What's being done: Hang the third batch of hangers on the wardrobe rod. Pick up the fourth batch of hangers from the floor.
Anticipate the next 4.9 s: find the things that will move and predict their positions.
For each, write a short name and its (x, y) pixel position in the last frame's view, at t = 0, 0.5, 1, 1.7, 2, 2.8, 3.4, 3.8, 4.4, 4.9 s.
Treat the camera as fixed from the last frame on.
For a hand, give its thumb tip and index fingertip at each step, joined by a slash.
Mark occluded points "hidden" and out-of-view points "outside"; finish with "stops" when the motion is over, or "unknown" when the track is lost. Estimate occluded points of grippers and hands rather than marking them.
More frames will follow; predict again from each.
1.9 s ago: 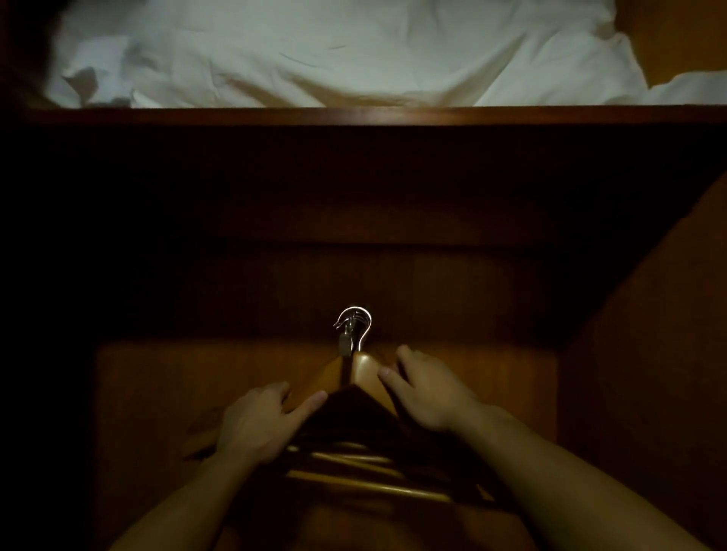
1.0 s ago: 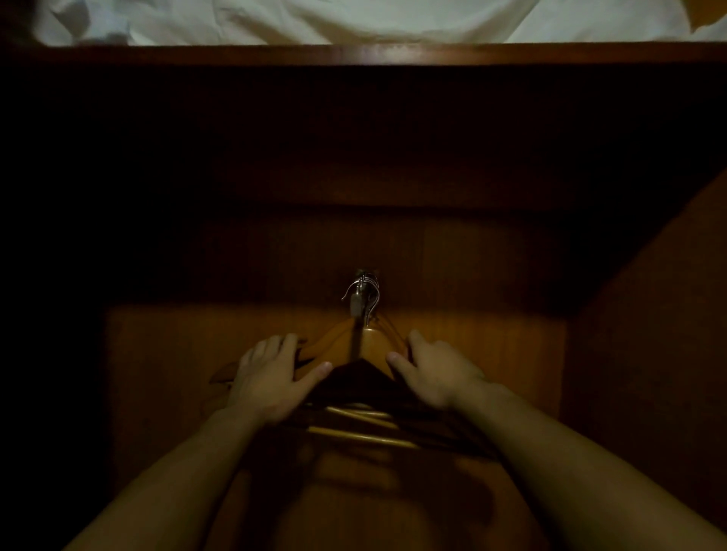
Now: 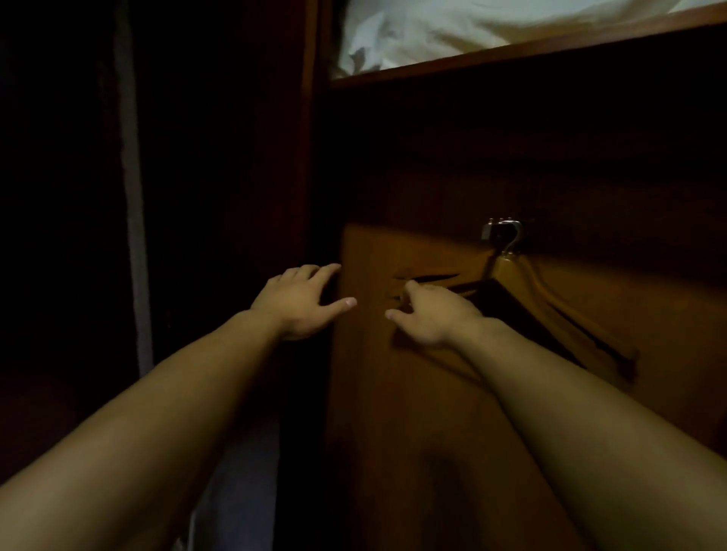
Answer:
left hand: (354, 299)/(334, 258) (94, 352)/(76, 298) outside outside outside outside outside outside outside outside
right hand: (385, 309)/(402, 295) (136, 336)/(172, 304) outside outside outside outside outside outside outside outside

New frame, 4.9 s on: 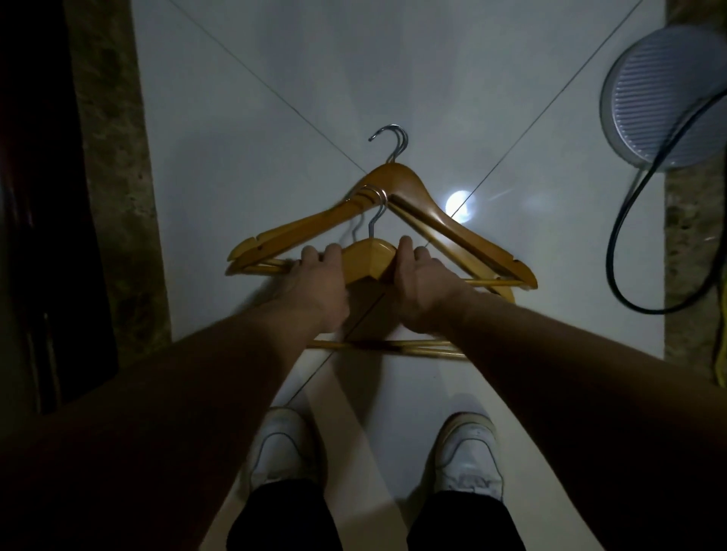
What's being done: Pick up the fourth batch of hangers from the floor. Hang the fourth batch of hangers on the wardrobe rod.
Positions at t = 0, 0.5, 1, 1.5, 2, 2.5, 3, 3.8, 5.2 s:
left hand: (348, 296)/(337, 247) (351, 282)/(332, 261) (347, 302)/(325, 276) (362, 213)/(302, 78) unknown
right hand: (382, 299)/(399, 238) (388, 283)/(400, 250) (405, 312)/(415, 281) (699, 221)/outside unknown

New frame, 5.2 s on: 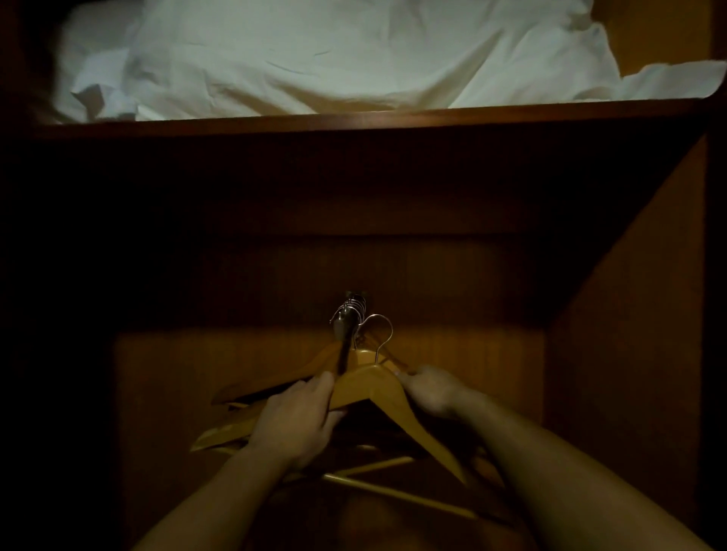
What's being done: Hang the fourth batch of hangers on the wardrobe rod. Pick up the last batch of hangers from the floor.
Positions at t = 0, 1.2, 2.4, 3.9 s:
pair of light wooden hangers: (370, 384) (346, 361) (345, 379) hidden
left hand: (349, 406)/(340, 394) (329, 375)/(317, 351) (287, 443)/(268, 379) unknown
right hand: (390, 367)/(392, 388) (352, 363)/(368, 360) (317, 435)/(338, 410) unknown

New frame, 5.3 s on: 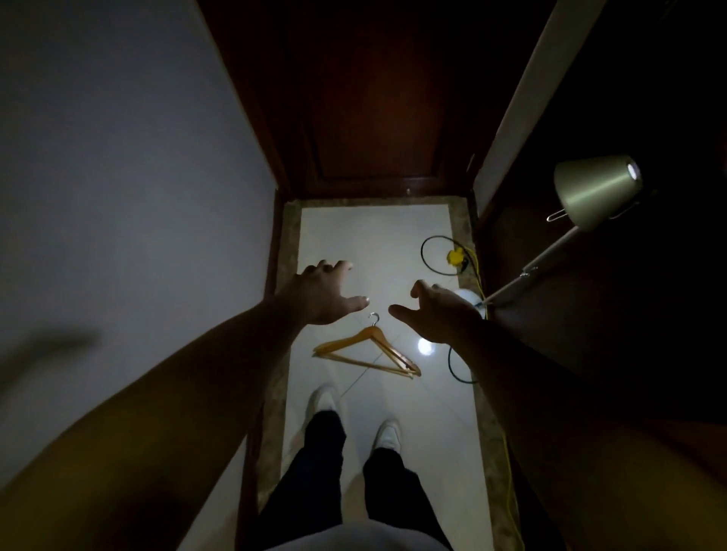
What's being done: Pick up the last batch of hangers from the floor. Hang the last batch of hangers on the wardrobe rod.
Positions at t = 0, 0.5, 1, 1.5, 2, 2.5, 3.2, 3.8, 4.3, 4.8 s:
pair of orange-brown wooden hangers: (373, 336) (373, 336) (373, 336) (373, 336) (372, 335) (370, 340) (370, 336) (387, 263) (426, 160) (549, 34)
left hand: (368, 299)/(348, 262) (348, 296)/(339, 277) (348, 330)/(340, 319) (360, 336)/(353, 328) (357, 345)/(356, 331) (355, 346)/(354, 336) (350, 343)/(350, 338) (359, 277)/(359, 272) (414, 166)/(390, 177) (522, 49)/(480, 84)
right hand: (388, 306)/(414, 296) (362, 313)/(380, 314) (378, 341)/(392, 341) (377, 345)/(388, 343) (382, 346)/(386, 339) (382, 355)/(385, 349) (374, 347)/(380, 349) (394, 285)/(400, 282) (440, 188)/(446, 194) (587, 32)/(565, 113)

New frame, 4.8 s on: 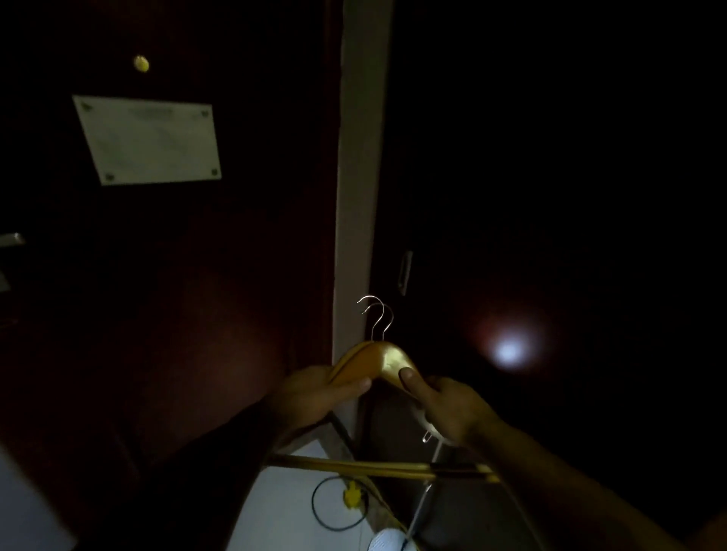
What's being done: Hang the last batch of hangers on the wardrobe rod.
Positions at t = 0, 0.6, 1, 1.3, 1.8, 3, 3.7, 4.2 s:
pair of orange-brown wooden hangers: (377, 362) outside hidden hidden hidden hidden outside outside
left hand: (373, 388)/(346, 407) outside unknown
right hand: (405, 365)/(411, 397) outside unknown

